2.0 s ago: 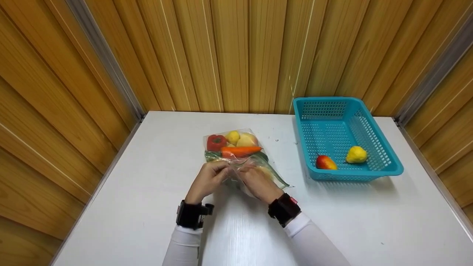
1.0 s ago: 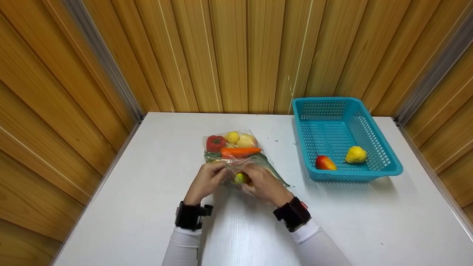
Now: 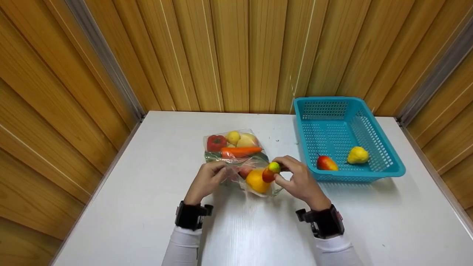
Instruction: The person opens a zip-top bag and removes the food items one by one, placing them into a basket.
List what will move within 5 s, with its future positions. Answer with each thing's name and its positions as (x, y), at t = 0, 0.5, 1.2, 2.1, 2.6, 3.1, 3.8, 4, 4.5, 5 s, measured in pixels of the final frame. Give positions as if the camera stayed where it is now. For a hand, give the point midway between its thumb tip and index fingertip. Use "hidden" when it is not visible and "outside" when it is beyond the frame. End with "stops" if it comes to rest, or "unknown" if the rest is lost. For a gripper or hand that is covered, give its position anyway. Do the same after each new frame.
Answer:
small red fruit with yellow-green tip: (271, 172) (301, 158) (326, 154) (315, 161) (313, 160) stops
right hand: (278, 172) (308, 158) (334, 152) (325, 158) (296, 163) (263, 181) (260, 178) stops

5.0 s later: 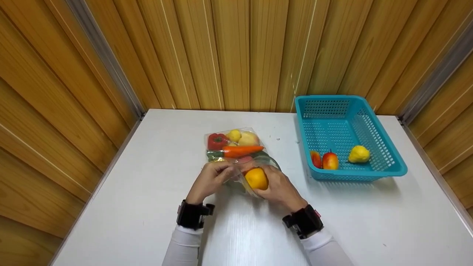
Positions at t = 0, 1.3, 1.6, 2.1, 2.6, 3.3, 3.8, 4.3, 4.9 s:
large orange fruit: (256, 179) (299, 156) (320, 151) (329, 154) (326, 160) (338, 144) stops
red and yellow mango: (330, 161) (330, 161) (332, 160) (334, 157) (336, 155) (351, 138) stops
right hand: (259, 180) (304, 156) (325, 151) (336, 153) (336, 156) (316, 152) (293, 158) (267, 175) (254, 178)

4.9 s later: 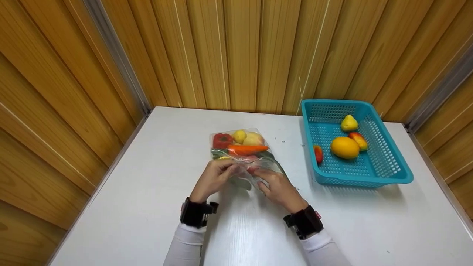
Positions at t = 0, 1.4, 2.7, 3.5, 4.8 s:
pink peach: (251, 165) (253, 166) (262, 177) (281, 170) (333, 157)
right hand: (259, 179) (252, 175) (266, 180) (286, 171) (339, 155)

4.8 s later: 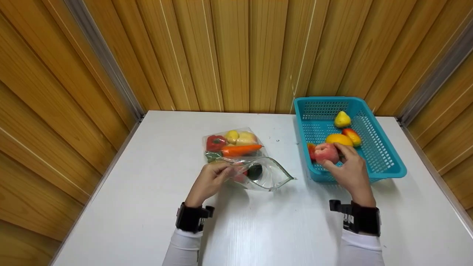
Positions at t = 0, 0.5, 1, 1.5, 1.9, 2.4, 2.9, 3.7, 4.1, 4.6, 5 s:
right hand: (333, 153) (331, 158) (328, 161) (329, 160) (329, 156) (303, 156) (275, 170) (257, 179) (254, 176) (254, 177) (257, 179)

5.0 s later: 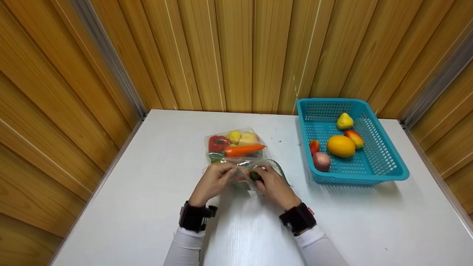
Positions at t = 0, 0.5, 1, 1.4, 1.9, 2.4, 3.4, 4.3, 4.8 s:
dark green avocado: (256, 174) (259, 176) (263, 176) (270, 175) (282, 173) (305, 163) (334, 160) (325, 165) (326, 167)
right hand: (259, 179) (263, 179) (269, 180) (275, 177) (287, 174) (312, 164) (342, 160) (335, 164) (324, 158)

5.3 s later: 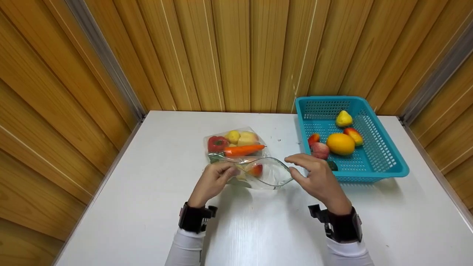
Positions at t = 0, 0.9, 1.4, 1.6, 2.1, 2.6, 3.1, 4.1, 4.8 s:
red and yellow apple: (254, 169) (254, 169) (254, 169) (253, 170) (250, 168) (251, 173) (253, 175) (269, 174) (283, 167)
right hand: (292, 167) (262, 176) (259, 177) (254, 173) (250, 167) (253, 177) (252, 179) (271, 175) (285, 169)

